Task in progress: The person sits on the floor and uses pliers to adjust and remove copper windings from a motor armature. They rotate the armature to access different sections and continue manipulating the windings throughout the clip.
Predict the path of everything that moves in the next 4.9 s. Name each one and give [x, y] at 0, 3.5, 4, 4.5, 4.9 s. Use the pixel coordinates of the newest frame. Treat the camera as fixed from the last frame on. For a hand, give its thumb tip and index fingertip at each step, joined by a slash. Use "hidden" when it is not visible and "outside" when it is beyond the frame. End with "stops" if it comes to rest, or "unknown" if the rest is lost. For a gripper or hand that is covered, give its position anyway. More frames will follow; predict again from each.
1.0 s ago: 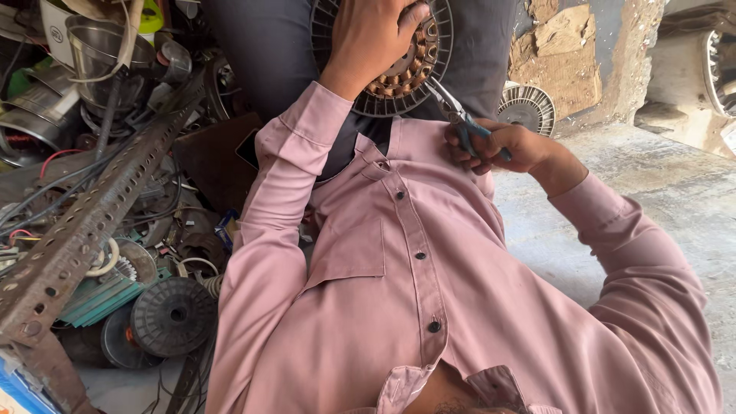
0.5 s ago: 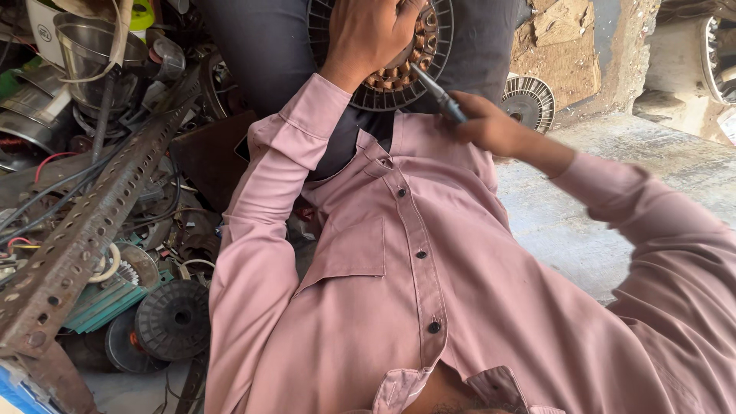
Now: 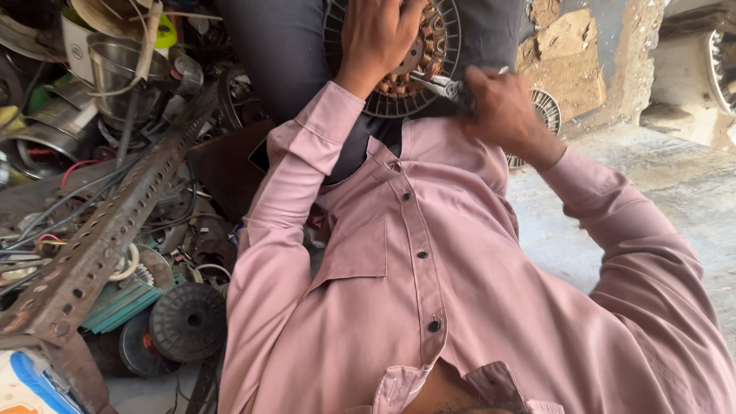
blue-handled needle-nose pliers: [451, 89] [500, 73] [471, 109] [465, 100] [449, 91]
copper-wound motor armature on black ribbed disc: hidden [392, 43] [399, 45] [398, 48] [408, 43]
right hand: [466, 117]/[472, 99] [503, 124]/[488, 99] [497, 143]/[463, 133] [485, 127]/[465, 123] [456, 127]/[454, 104]

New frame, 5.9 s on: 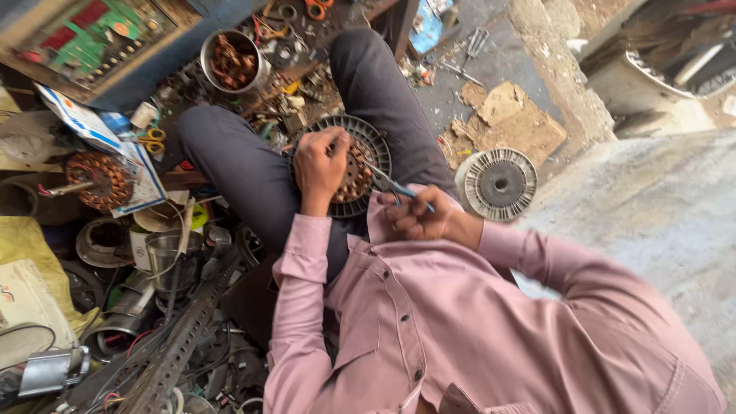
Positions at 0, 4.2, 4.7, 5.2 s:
blue-handled needle-nose pliers: [393, 187] [386, 173] [418, 148] [397, 156]
copper-wound motor armature on black ribbed disc: [344, 168] [325, 156] stops
left hand: [346, 135]/[341, 132] [287, 111]/[290, 114] unknown
right hand: [436, 217]/[407, 201] [419, 201]/[389, 189] [437, 182]/[417, 162] [431, 186]/[400, 173]

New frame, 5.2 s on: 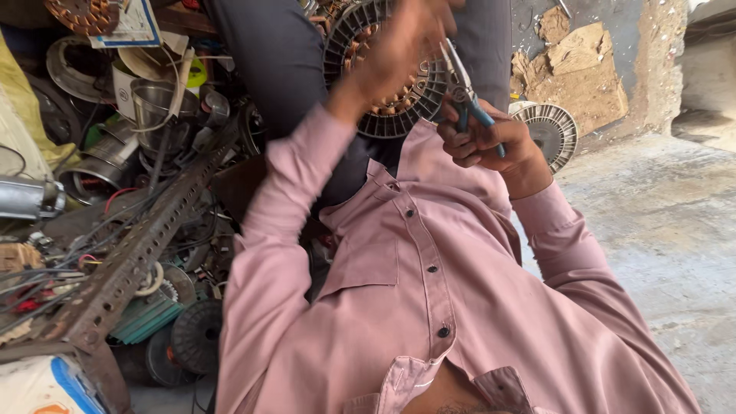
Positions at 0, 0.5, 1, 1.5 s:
blue-handled needle-nose pliers: [466, 94] [465, 96] [481, 97] [476, 86]
left hand: [441, 37]/outside [429, 40]/[417, 1] unknown

